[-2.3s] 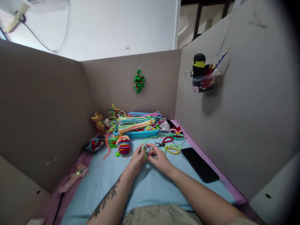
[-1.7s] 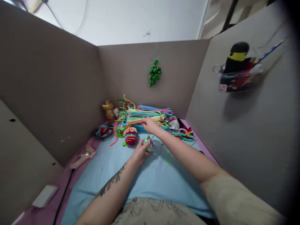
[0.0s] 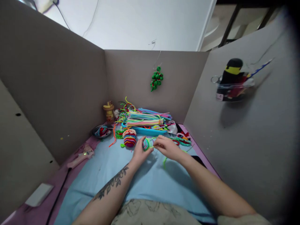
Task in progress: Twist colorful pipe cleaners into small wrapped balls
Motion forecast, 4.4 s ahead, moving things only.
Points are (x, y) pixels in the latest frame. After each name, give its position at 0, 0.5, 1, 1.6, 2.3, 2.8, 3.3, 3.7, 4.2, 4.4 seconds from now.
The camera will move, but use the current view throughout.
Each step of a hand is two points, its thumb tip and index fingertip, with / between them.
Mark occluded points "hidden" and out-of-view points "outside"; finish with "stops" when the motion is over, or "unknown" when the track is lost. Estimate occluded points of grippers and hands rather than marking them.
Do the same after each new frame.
green and pastel pipe cleaner ball: (149, 144) (151, 146) (152, 147) (152, 149) (151, 149) (151, 151) (152, 151) (152, 152) (152, 154) (152, 156)
left hand: (152, 149)/(146, 137) (155, 152)/(151, 139) (156, 152)/(154, 140) (153, 149)/(154, 146) (154, 150)/(154, 151) (152, 149)/(153, 149) (152, 150)/(153, 151) (154, 152)/(154, 152) (153, 148)/(153, 142) (155, 151)/(154, 149)
right hand: (155, 145)/(153, 147) (160, 147)/(154, 145) (157, 148)/(155, 149) (157, 147)/(157, 149) (156, 148)/(155, 149) (156, 149)/(153, 149) stops

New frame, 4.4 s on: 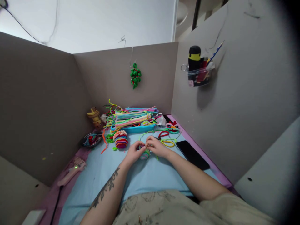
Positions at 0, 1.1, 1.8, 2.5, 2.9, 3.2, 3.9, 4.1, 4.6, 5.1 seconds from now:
green and pastel pipe cleaner ball: (144, 153) (144, 153) (145, 154) (145, 154) (145, 151) (144, 148) (140, 144) (142, 140) (139, 141) (139, 141)
right hand: (148, 148)/(146, 149) (148, 149)/(148, 150) (150, 151)/(150, 151) (148, 150)/(148, 151) (148, 146)/(148, 146) (148, 144)/(147, 144) (149, 143)/(148, 145) (149, 141)/(149, 143) (145, 145)/(146, 147) (147, 145)/(145, 146)

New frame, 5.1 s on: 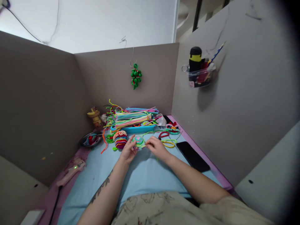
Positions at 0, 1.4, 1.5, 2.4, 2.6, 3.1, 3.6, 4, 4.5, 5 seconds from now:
green and pastel pipe cleaner ball: (139, 142) (140, 148) (140, 148) (140, 146) (141, 145) (145, 141) stops
pale yellow pipe cleaner: (157, 148) hidden hidden hidden hidden hidden (168, 154) (167, 151) stops
left hand: (137, 141)/(135, 135) (139, 143)/(139, 139) (139, 143)/(139, 140) (137, 141)/(138, 138) (138, 140)/(139, 138) (143, 147)/(142, 139) (143, 146)/(142, 139) stops
right hand: (147, 145)/(145, 146) (145, 154)/(141, 149) (145, 153)/(140, 148) (145, 147)/(146, 143) (144, 148)/(148, 147) (146, 144)/(151, 145) (145, 145)/(150, 147) (149, 142)/(149, 143) (147, 143)/(147, 143) (147, 145)/(145, 146)

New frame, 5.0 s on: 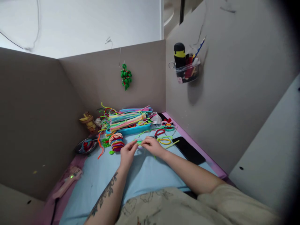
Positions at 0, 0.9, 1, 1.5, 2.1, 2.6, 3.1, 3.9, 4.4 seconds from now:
green and pastel pipe cleaner ball: (139, 144) (139, 144) (139, 144) (138, 143) (133, 142) (134, 143) (133, 142) (130, 142) (134, 143)
pale yellow pipe cleaner: (162, 148) (163, 150) (163, 149) (162, 148) (150, 131) stops
left hand: (138, 144)/(137, 141) (140, 146)/(137, 137) (140, 146)/(138, 138) (138, 144)/(135, 139) (133, 142)/(129, 137) (135, 142)/(130, 138) (133, 142)/(129, 137) (129, 141)/(125, 137) (133, 142)/(129, 137)
right hand: (143, 145)/(141, 147) (143, 144)/(142, 145) (143, 144)/(142, 145) (144, 143)/(143, 142) (150, 138)/(149, 140) (152, 136)/(151, 137) (152, 138)/(151, 132) (151, 142)/(151, 142) (153, 131)/(152, 132)

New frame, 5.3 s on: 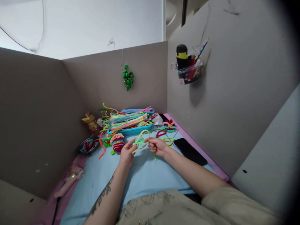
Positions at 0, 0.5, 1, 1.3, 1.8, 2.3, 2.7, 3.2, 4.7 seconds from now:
pale yellow pipe cleaner: (148, 133) (148, 136) (144, 133) (148, 133) (148, 137) (149, 136) (143, 147) (136, 149) (141, 146)
right hand: (147, 141)/(146, 141) (145, 144)/(146, 147) (144, 142)/(143, 144) (149, 137)/(150, 132) (147, 141)/(147, 140) (149, 138)/(148, 135) (147, 140)/(148, 141) (144, 144)/(145, 144) (145, 144)/(143, 143)

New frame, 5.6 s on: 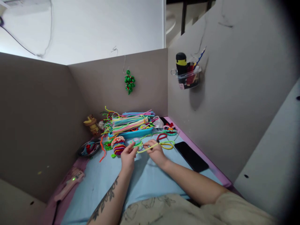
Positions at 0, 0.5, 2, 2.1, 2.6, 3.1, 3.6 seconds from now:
pale yellow pipe cleaner: (148, 149) (151, 147) (151, 136) (141, 132) (152, 135) (151, 135) (149, 133)
right hand: (145, 146)/(143, 146) (144, 145)/(142, 146) (156, 134)/(156, 131) (149, 144)/(148, 135) (142, 149)/(142, 146) (143, 145)/(142, 145) (145, 145)/(146, 145)

